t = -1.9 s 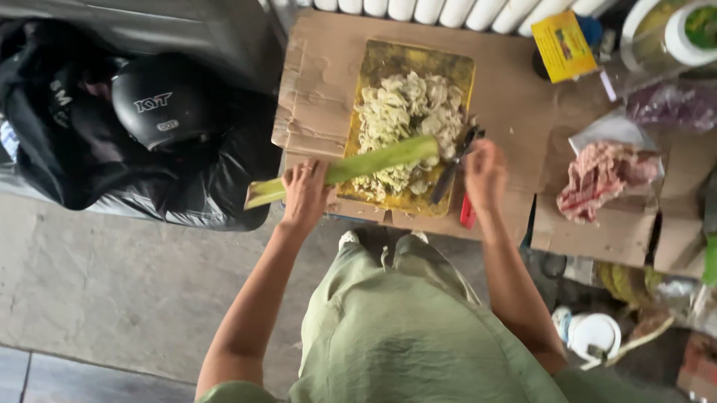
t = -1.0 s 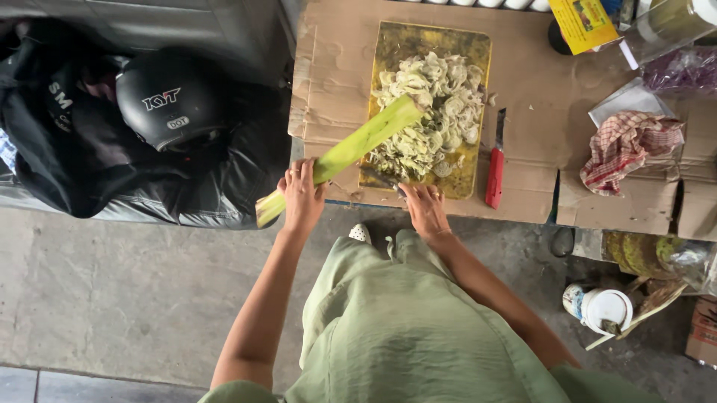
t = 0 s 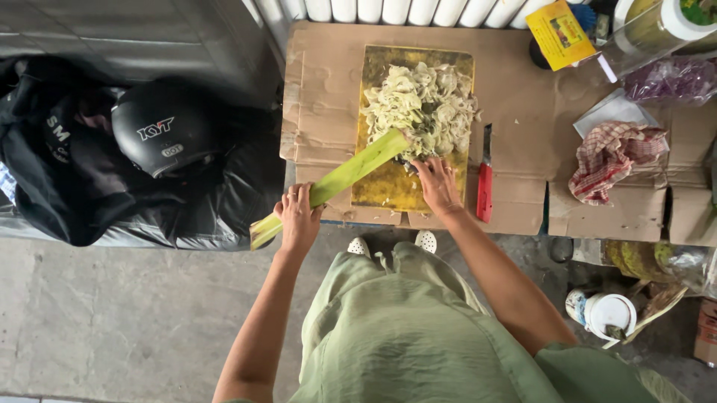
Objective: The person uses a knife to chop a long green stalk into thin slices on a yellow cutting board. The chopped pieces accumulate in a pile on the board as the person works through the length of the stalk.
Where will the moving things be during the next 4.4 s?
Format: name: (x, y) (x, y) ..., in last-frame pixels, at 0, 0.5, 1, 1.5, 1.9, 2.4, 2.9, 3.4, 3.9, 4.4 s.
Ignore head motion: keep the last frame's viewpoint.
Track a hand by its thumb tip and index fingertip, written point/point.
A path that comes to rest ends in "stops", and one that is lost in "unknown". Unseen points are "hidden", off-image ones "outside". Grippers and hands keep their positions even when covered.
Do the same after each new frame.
long green stalk: (330, 185) (334, 184) (340, 176) (357, 177) (353, 180) (353, 180) (352, 179) (352, 182) (348, 189) (342, 206)
black-handled knife: (406, 163) (405, 167) (428, 146) (423, 142) (423, 142) (423, 142) (423, 142) (423, 142) (418, 130) (448, 133)
left hand: (320, 209)/(311, 184) (323, 208)/(313, 183) (325, 205)/(314, 179) (347, 205)/(334, 180) (348, 210)/(331, 186) (351, 210)/(332, 188) (351, 208)/(331, 187) (350, 212)/(332, 189) (344, 214)/(329, 194) (337, 222)/(328, 200)
right hand: (423, 175)/(414, 162) (424, 179)/(415, 165) (440, 179)/(442, 161) (441, 144)/(443, 138) (464, 92)/(462, 79) (440, 76)/(441, 70) (466, 112)/(466, 100) (478, 83)/(477, 80) (418, 158)/(429, 143) (453, 160)/(457, 138)

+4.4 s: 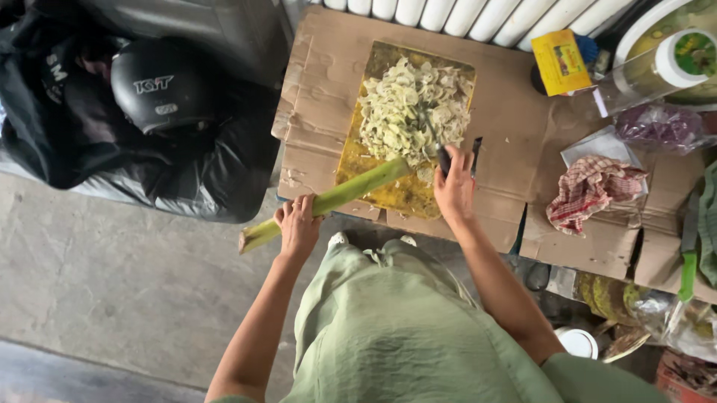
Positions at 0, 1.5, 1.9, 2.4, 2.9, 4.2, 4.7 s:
long green stalk: (326, 203) (309, 201) (299, 197) (295, 192) (296, 191) (303, 176) (302, 178)
black-handled knife: (436, 143) (447, 156) stops
red-handled knife: (474, 168) (402, 185) (386, 188) (383, 188) (394, 187) (402, 200) (396, 193)
left hand: (319, 217)/(313, 195) (301, 212)/(309, 191) (294, 210)/(300, 184) (357, 186)/(360, 165) (354, 187)/(362, 165) (379, 182)/(378, 166) (377, 184)/(376, 167)
right hand: (439, 170)/(444, 149) (410, 201)/(412, 184) (397, 202)/(396, 186) (396, 204)/(394, 189) (402, 206)/(402, 192) (403, 212)/(409, 211) (398, 199)/(404, 204)

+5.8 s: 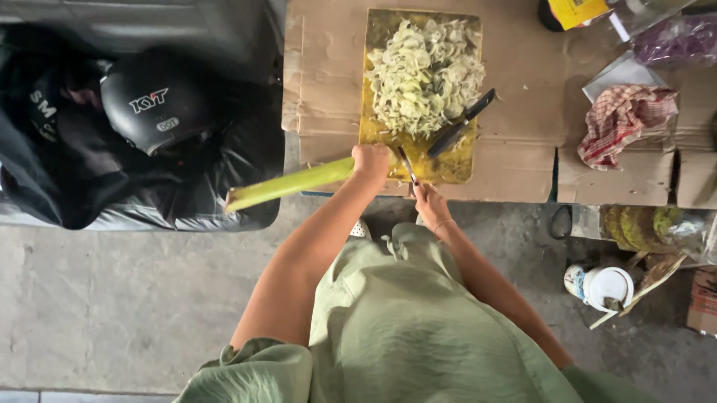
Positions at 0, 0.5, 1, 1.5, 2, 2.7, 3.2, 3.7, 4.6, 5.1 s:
right hand: (418, 186)/(418, 188) (409, 183)/(413, 185) (408, 180)/(413, 185) (418, 183)/(419, 184) (411, 187)/(416, 189) (404, 175)/(409, 182) (412, 187)/(415, 187) (410, 187)/(411, 189) (405, 184)/(409, 185) (411, 189)/(411, 192)

